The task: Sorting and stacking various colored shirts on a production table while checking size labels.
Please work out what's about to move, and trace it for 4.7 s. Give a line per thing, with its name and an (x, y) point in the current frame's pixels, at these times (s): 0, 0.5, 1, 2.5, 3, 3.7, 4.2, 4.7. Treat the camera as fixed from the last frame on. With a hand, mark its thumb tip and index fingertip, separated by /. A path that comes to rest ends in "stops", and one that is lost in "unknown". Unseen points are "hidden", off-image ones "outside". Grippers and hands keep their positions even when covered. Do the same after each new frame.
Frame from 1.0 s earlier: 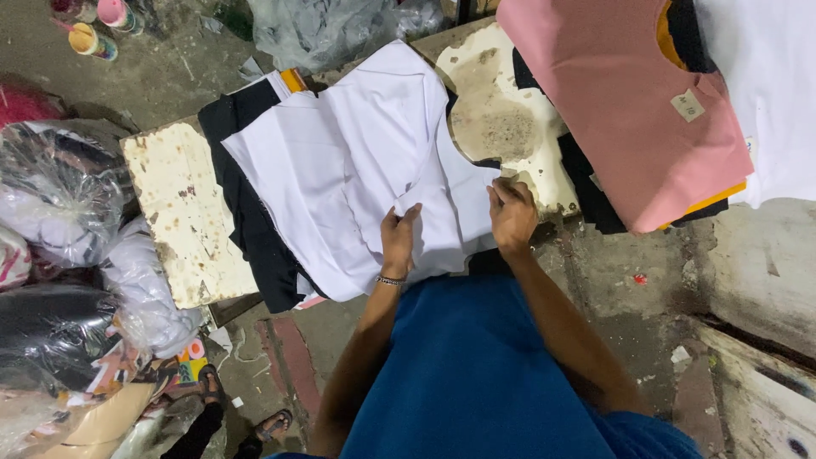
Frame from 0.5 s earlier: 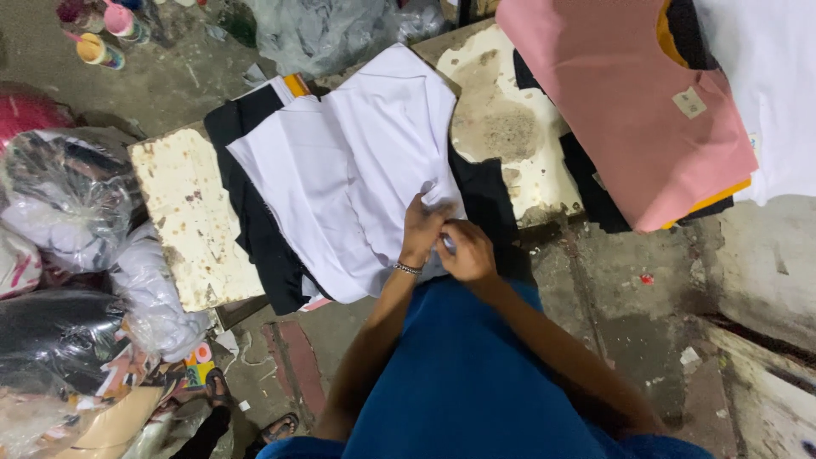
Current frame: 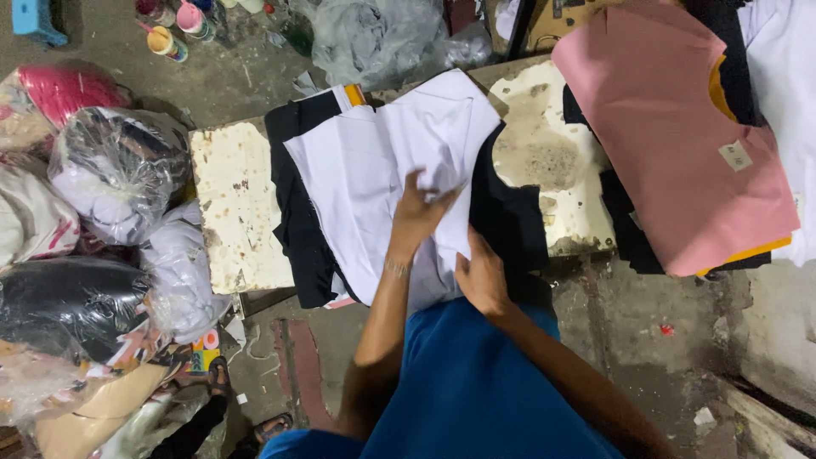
white shirt panels: (393, 185) (414, 201) (412, 217) (518, 162) (539, 168) (536, 187) (742, 106) (689, 114)
left hand: (466, 192)/(434, 171) (427, 117)/(409, 115) (393, 117)/(386, 123) (431, 109)/(420, 95) (507, 59)/(481, 48) (500, 86)/(491, 94) outside (441, 155)/(455, 105)
right hand: (463, 253)/(466, 222) (483, 232)/(492, 216) (496, 236)/(503, 220) (585, 263)/(576, 241) (635, 217)/(634, 206) (607, 258)/(612, 281) outside (507, 257)/(544, 246)

